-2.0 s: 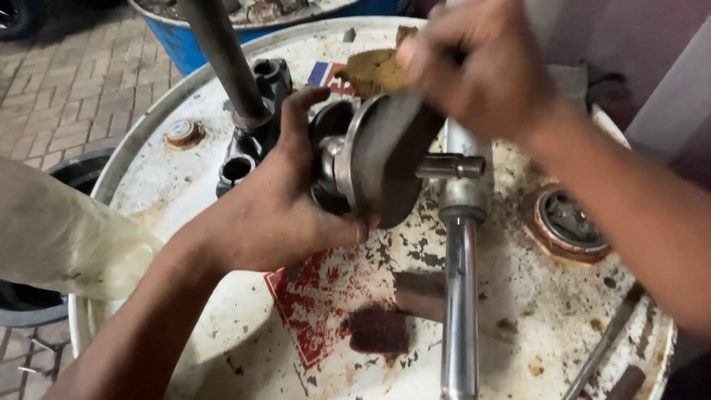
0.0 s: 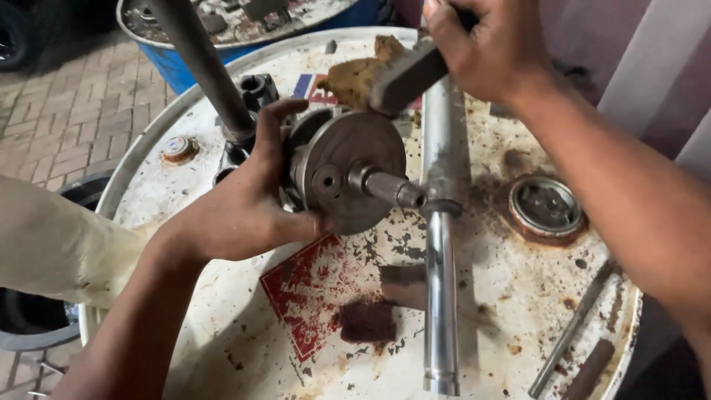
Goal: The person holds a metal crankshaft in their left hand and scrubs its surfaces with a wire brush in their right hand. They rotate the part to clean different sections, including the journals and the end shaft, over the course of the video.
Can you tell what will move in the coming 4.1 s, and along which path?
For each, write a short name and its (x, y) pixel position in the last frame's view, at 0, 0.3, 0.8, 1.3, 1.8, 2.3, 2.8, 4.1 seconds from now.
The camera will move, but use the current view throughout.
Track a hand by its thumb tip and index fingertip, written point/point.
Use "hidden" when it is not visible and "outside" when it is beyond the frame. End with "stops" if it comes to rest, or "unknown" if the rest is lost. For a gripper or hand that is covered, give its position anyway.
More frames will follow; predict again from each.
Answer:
metal crankshaft: (351, 172) (344, 175) (329, 175) (334, 171) (332, 170) (344, 191) (338, 174) (349, 169)
wire brush: (422, 67) (427, 74) (414, 158) (456, 161) (408, 213) (410, 211) (415, 191) (456, 257)
left hand: (338, 221)/(313, 104) (331, 225)/(301, 90) (314, 222)/(303, 108) (324, 215)/(307, 102) (327, 203)/(308, 107) (337, 228)/(339, 152) (330, 177)/(336, 122) (342, 161)/(339, 110)
right hand: (429, 8)/(452, 34) (428, 10)/(467, 50) (401, 108)/(420, 108) (440, 65)/(450, 99) (412, 120)/(429, 138) (401, 124)/(422, 143) (418, 92)/(435, 121) (452, 123)/(477, 156)

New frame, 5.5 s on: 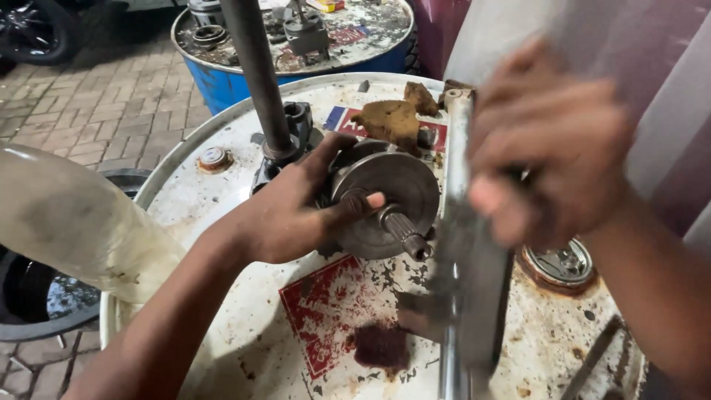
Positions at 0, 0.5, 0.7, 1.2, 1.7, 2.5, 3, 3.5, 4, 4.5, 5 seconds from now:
wire brush: (483, 267) (474, 204) (455, 310) (469, 201) (449, 311) (478, 174) (470, 292) (463, 177) (453, 328) (473, 214) (480, 285)
right hand: (473, 180)/(482, 193) (478, 123)/(479, 149) (436, 251)/(471, 247) (473, 114)/(493, 141) (427, 244)/(454, 240) (487, 95)/(503, 124) (462, 205)/(469, 215) (480, 92)/(491, 121) (445, 284)/(464, 268) (488, 136)/(488, 157) (491, 170)/(492, 200)

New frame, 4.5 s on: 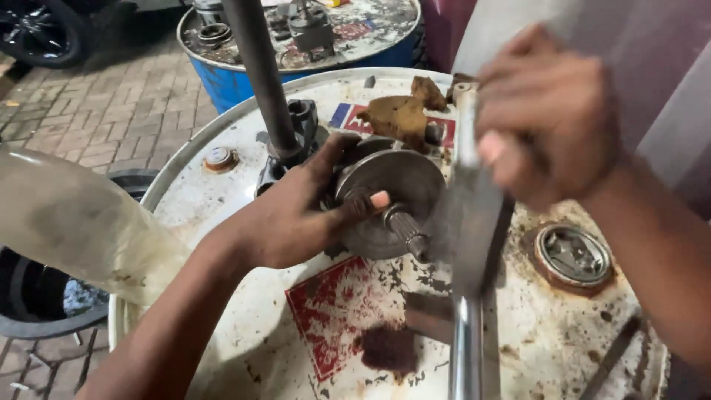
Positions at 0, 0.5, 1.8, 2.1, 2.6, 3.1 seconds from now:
wire brush: (480, 217) (487, 291) (485, 232) (477, 234) (505, 250) (507, 259)
right hand: (495, 136)/(495, 158) (497, 172)/(500, 203) (505, 139)/(520, 163) (493, 141)/(523, 173) (497, 167)/(523, 189) (483, 188)/(519, 199)

